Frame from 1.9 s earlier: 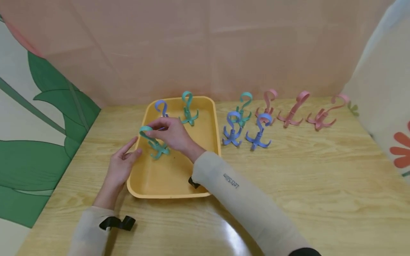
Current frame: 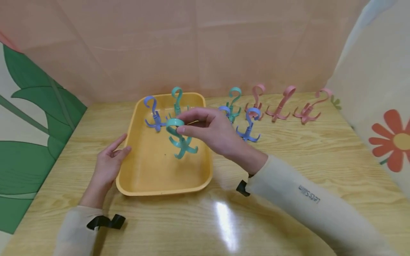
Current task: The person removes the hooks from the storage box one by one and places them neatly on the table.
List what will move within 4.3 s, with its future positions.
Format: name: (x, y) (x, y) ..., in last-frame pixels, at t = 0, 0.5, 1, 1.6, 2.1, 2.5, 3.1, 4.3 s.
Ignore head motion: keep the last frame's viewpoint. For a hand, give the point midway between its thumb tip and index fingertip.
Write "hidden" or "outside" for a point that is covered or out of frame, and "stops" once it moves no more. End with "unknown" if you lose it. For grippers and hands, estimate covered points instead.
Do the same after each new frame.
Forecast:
green plastic hook: (181, 140) (206, 143) (238, 145) (269, 145) (281, 139) (283, 135) (281, 132) (281, 132)
right hand: (185, 126) (215, 130) (252, 133) (286, 133) (300, 125) (302, 121) (302, 118) (309, 110)

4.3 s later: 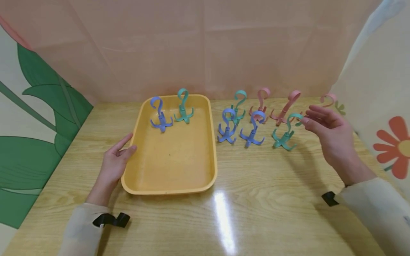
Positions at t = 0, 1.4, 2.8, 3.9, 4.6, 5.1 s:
right hand: (314, 114) (229, 120) (178, 108) (170, 105) (168, 103) (165, 102)

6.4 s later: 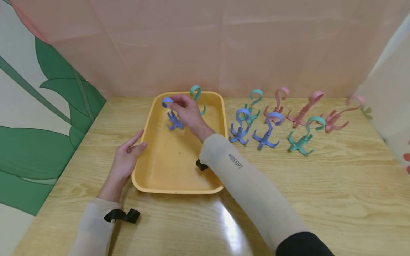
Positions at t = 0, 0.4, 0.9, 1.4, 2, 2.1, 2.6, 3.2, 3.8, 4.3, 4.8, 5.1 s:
blue plastic hook: (173, 116) (170, 118) (169, 119) (172, 118) (170, 117) (169, 116) (167, 112) (178, 118) (206, 135) (243, 149) (289, 157) (307, 159)
right hand: (176, 100) (173, 105) (169, 113) (174, 108) (175, 103) (175, 102) (174, 97) (183, 101) (217, 121) (260, 138) (311, 146) (332, 148)

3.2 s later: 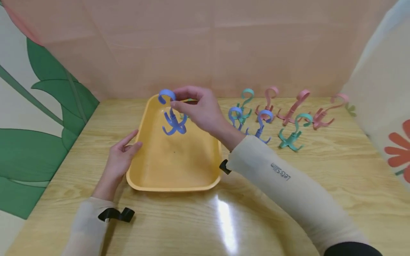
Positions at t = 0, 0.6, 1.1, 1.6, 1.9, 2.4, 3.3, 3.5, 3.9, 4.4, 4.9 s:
blue plastic hook: (172, 116) (200, 132) (235, 144) (279, 148) (295, 149) (322, 146) (334, 140) (330, 138) (327, 137) (327, 136) (333, 133)
right hand: (177, 99) (210, 118) (251, 133) (298, 140) (317, 142) (353, 135) (362, 128) (358, 127) (354, 126) (355, 126) (366, 122)

